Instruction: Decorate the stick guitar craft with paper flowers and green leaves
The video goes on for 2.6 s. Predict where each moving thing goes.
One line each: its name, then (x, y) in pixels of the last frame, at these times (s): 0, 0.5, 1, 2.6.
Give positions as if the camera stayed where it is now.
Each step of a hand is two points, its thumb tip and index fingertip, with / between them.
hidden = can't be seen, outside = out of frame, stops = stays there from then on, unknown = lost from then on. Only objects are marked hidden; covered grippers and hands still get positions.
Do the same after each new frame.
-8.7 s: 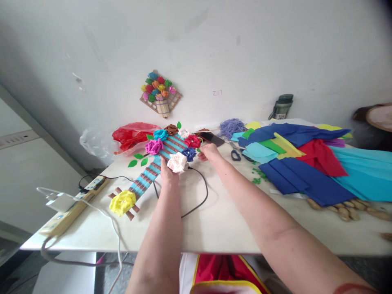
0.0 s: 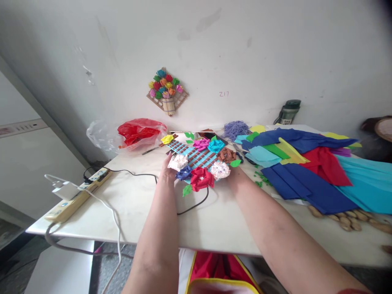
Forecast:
left hand: (172, 153)/(181, 151) (174, 153)/(178, 148) (174, 156)/(176, 148) (167, 155)/(171, 155)

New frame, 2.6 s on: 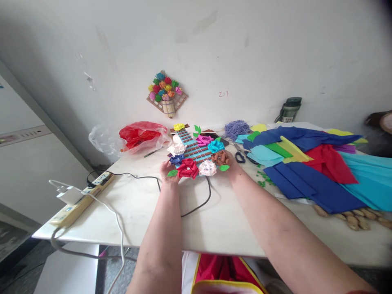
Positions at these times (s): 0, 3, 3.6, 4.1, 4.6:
stick guitar craft with paper flowers: (194, 149) (187, 138) (188, 138) (188, 138) (173, 137)
left hand: (168, 157)/(172, 157) (182, 162)/(177, 155) (183, 161)/(180, 155) (183, 161)/(180, 153) (175, 157)/(169, 151)
right hand: (219, 148)/(223, 158) (220, 130)/(218, 132) (179, 156)/(176, 154) (181, 157)/(177, 154) unknown

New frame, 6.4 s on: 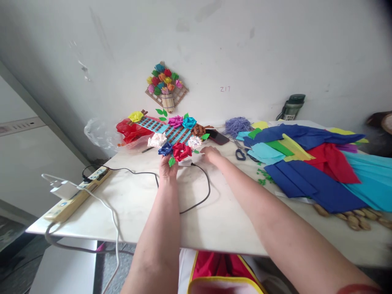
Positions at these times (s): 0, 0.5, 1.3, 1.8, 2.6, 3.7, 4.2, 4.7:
stick guitar craft with paper flowers: (170, 132) (169, 133) (165, 134) (180, 134) (192, 135) (189, 134) (182, 133) (185, 134)
left hand: (171, 152)/(166, 145) (170, 152)/(165, 146) (169, 155)/(164, 148) (176, 156)/(173, 149) (186, 161)/(183, 152) (186, 161)/(182, 153) (185, 159)/(180, 153) (188, 159)/(183, 150)
right hand: (203, 155)/(201, 153) (200, 152)/(198, 153) (211, 134)/(212, 135) (217, 129)/(216, 134) (193, 134)/(192, 137) stops

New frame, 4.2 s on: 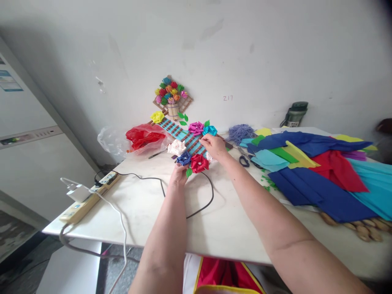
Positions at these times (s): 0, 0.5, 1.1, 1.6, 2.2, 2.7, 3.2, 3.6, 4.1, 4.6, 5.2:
stick guitar craft with paper flowers: (187, 140) (190, 141) (178, 139) (178, 140) (195, 141) (198, 144) (202, 146) (207, 148) (208, 150) (207, 155) (206, 156)
left hand: (190, 165)/(185, 159) (193, 165)/(188, 156) (188, 161)/(181, 154) (190, 163)/(179, 150) (201, 170)/(193, 154) (202, 172)/(196, 155) (204, 174)/(199, 156) (206, 176)/(203, 157) (191, 156)/(199, 156) (187, 155)/(201, 154) (184, 155)/(198, 155)
right hand: (201, 141)/(200, 144) (200, 142)/(199, 144) (208, 152)/(210, 155) (206, 151)/(207, 151) (202, 142)/(202, 144) (201, 144)/(198, 145) (206, 147)/(203, 147) (209, 151)/(205, 150) (208, 152)/(206, 152) (204, 160)/(206, 161) (204, 159)/(202, 158)

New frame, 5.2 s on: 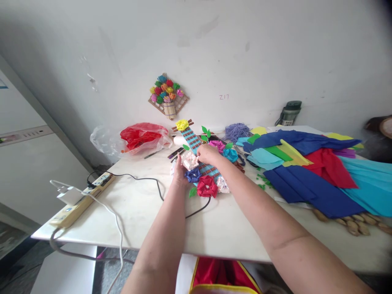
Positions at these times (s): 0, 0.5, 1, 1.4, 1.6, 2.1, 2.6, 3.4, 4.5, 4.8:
stick guitar craft with paper flowers: (202, 156) (201, 155) (196, 156) (195, 158) (193, 159) (192, 160) (189, 156) (174, 154) (177, 155) (180, 154)
left hand: (180, 155)/(195, 154) (174, 156)/(193, 152) (173, 156)/(187, 153) (177, 158)/(182, 156) (178, 159)/(180, 159) (182, 159)/(188, 156) (178, 157)/(184, 153) (167, 158)/(173, 155) (171, 156)/(177, 154) (173, 156)/(178, 153)
right hand: (200, 159)/(198, 157) (200, 158)/(197, 158) (197, 162)/(192, 162) (197, 163)/(192, 163) (194, 164)/(190, 164) (194, 166)/(189, 166) (193, 157)/(189, 156) (188, 165)/(186, 167) (181, 151)/(177, 152) (177, 151)/(174, 152)

